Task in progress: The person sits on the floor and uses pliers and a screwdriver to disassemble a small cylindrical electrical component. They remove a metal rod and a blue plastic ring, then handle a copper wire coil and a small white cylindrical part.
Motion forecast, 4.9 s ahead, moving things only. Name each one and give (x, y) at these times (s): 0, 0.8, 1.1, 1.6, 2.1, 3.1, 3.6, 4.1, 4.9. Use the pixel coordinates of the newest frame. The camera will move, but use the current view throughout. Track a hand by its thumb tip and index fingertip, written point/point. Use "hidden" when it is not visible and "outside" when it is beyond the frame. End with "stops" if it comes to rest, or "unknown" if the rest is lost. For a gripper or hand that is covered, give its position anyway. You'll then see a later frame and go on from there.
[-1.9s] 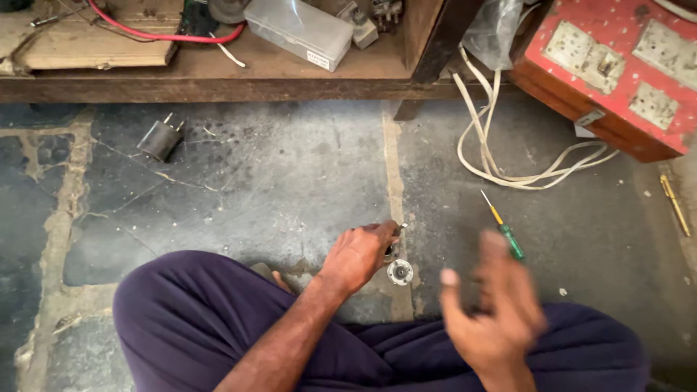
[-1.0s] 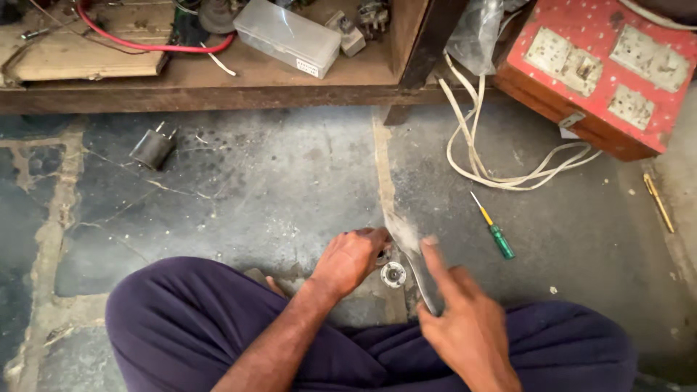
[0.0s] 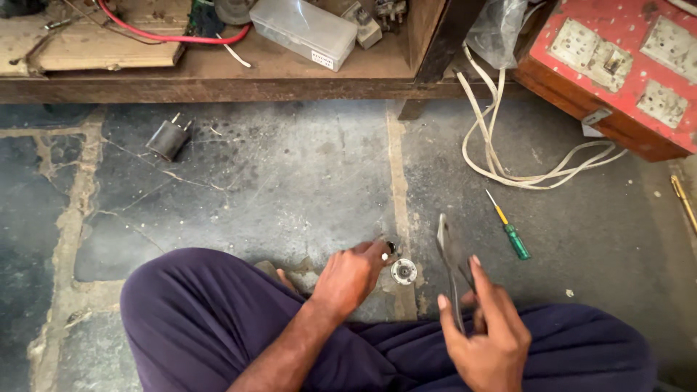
metal pliers with one red handle: (449, 256) (390, 301) (390, 299) (387, 324) (377, 370) (409, 320) (402, 350) (401, 343) (418, 356)
thin metal rod: (386, 255) (377, 269) (373, 274) (377, 284) (380, 294) (389, 299) (393, 300) (357, 249) (376, 281)
left hand: (383, 260)/(382, 252) (380, 276)/(386, 265) (375, 281)/(387, 265) (376, 288)/(389, 274) (374, 295)/(392, 272) (388, 290)/(399, 273) (383, 293)/(392, 280) (375, 252)/(372, 246) (368, 281)/(383, 264)
right hand: (445, 302)/(474, 261) (424, 338)/(410, 304) (421, 326)/(406, 303) (438, 346)/(416, 317) (417, 365)/(418, 347) (444, 346)/(436, 310) (439, 347)/(431, 315) (445, 356)/(427, 325) (421, 344)/(427, 339)

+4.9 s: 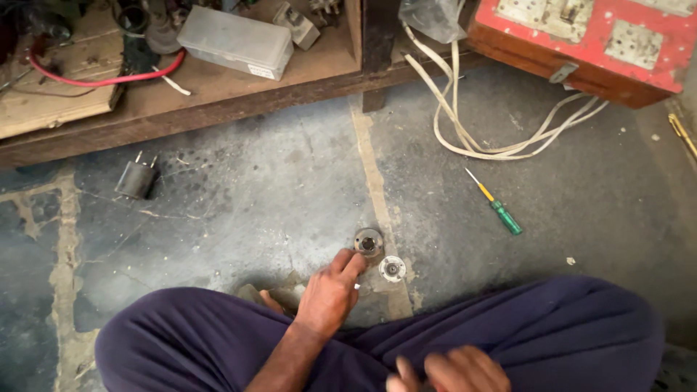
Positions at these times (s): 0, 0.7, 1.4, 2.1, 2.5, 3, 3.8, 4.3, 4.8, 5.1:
metal pliers with one red handle: (399, 368) (417, 385) (355, 389) (470, 254) (449, 258) (492, 320) (423, 243) (428, 248) (426, 264) (380, 247)
thin metal rod: (357, 284) (355, 284) (353, 285) (339, 243) (359, 234) (379, 230) (373, 219) (373, 220) (381, 220) (358, 213)
left hand: (350, 286)/(362, 266) (351, 292)/(366, 264) (352, 287)/(364, 262) (350, 246)/(348, 239) (361, 245)/(357, 237) (364, 244)/(372, 233) (371, 242)/(371, 235) (363, 239)/(363, 233) (356, 237)/(369, 227) (360, 238)/(370, 230)
right hand: (401, 351)/(399, 350) (395, 336)/(396, 328) (406, 349)/(386, 341) (446, 284)/(471, 257) (434, 289)/(460, 258) (445, 310)/(488, 290) (424, 278)/(449, 238) (426, 277)/(456, 239) (424, 290)/(458, 248) (398, 283)/(408, 234)

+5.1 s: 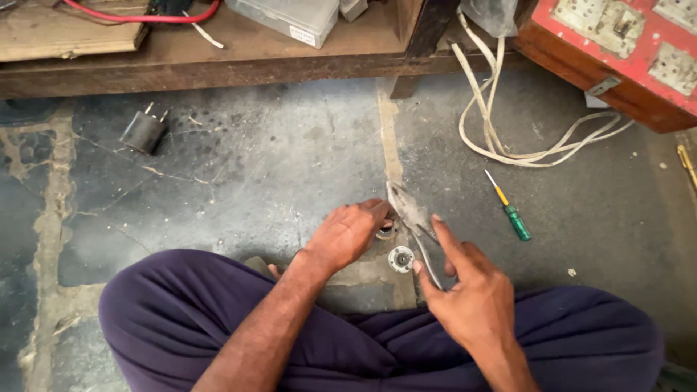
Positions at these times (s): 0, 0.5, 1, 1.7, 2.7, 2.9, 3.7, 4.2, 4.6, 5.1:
metal pliers with one red handle: (415, 223) (432, 221) (430, 220) (430, 220) (430, 217) (425, 210) stops
thin metal rod: (370, 198) (338, 187) (353, 206) (362, 203) hidden hidden (298, 157) stops
cylindrical metal housing: (387, 229) (380, 225) (386, 232) (394, 239) (363, 190) (365, 194) (389, 214) (375, 236) hidden hidden
copper coil on blue spool: hidden hidden hidden hidden (365, 196) (365, 200) hidden hidden (386, 215) (424, 214)
green and yellow screwdriver: (509, 207) (509, 207) (509, 207) (509, 207) (509, 207) (509, 207) (473, 193) (487, 210) stops
left hand: (377, 220)/(388, 213) (345, 213)/(335, 209) (339, 230)/(340, 229) (344, 230)/(344, 210) (349, 161)/(374, 190) (361, 170)/(377, 184) (413, 233)/(382, 194) (362, 261)/(350, 226) (388, 237)/(389, 194) (420, 241)/(426, 186)
right hand: (417, 266)/(436, 217) (427, 250)/(454, 219) (374, 246)/(388, 212) (383, 249)/(400, 220) (423, 246)/(445, 217) (443, 228)/(471, 205) (449, 226)/(467, 197) (408, 244)/(417, 202) (414, 252)/(427, 213) (424, 237)/(431, 207)

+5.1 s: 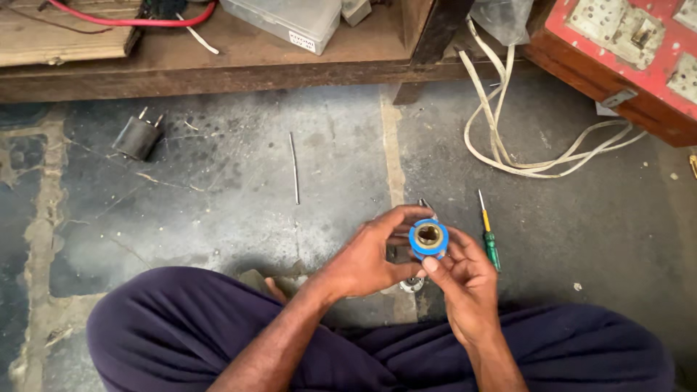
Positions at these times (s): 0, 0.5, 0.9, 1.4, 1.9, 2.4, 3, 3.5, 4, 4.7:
copper coil on blue spool: (428, 238) (424, 235) (426, 250) (416, 243) (411, 232) (423, 240) (500, 361) hidden outside (480, 252)
small beige tape piece: hidden hidden hidden (439, 255) (437, 265) (431, 148) hidden hidden hidden hidden
left hand: (423, 270)/(430, 211) (420, 259)/(430, 218) (422, 267)/(431, 235) (411, 235)/(430, 224) (405, 223)/(424, 208) (422, 251)/(424, 223) outside/(541, 322) unknown
right hand: (427, 262)/(435, 229) (431, 258)/(440, 226) (441, 260)/(442, 243) (453, 258)/(441, 255) (454, 254)/(468, 233) (430, 258)/(433, 239) (501, 391)/(533, 355) outside unknown

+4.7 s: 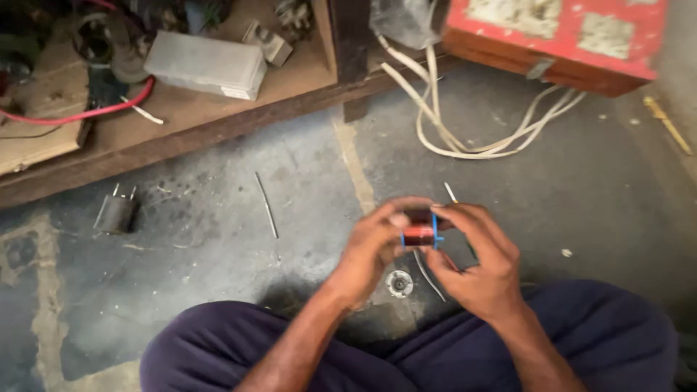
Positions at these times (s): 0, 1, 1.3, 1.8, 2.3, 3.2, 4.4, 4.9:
copper coil on blue spool: (419, 230) (435, 213) (434, 216) (436, 215) (434, 216) (428, 216) (419, 220) (410, 218)
left hand: (397, 217)/(428, 201) (430, 225)/(435, 190) (434, 229)/(438, 192) (438, 232)/(437, 191) (437, 233)/(437, 194) (444, 242)/(432, 194) (403, 209)/(428, 197) (414, 207)/(418, 192)
right hand: (432, 247)/(437, 207) (444, 226)/(448, 198) (448, 228)/(450, 202) (448, 226)/(451, 200) (453, 227)/(452, 200) (452, 221)/(452, 209) (473, 223)/(487, 214) (484, 216)/(499, 208)

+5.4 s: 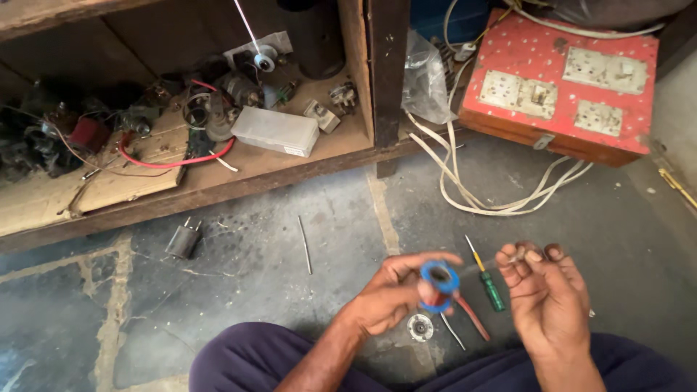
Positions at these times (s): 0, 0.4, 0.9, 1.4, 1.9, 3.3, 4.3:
copper coil on blue spool: (438, 286) (424, 286) (411, 260) (418, 257) (421, 263) (431, 276) (425, 264)
translucent tape strip: (516, 257) (504, 289) hidden hidden hidden hidden hidden
left hand: (434, 285)/(457, 260) (426, 307)/(427, 268) (427, 275)/(417, 240) (415, 260)/(422, 236) (422, 282)/(427, 241) (425, 273)/(438, 257) (434, 282)/(425, 247)
right hand: (535, 259)/(552, 252) (562, 256)/(582, 260) (551, 255)/(550, 243) (471, 268)/(473, 249) (443, 278)/(448, 253) (455, 279)/(454, 263) (447, 277)/(448, 257)

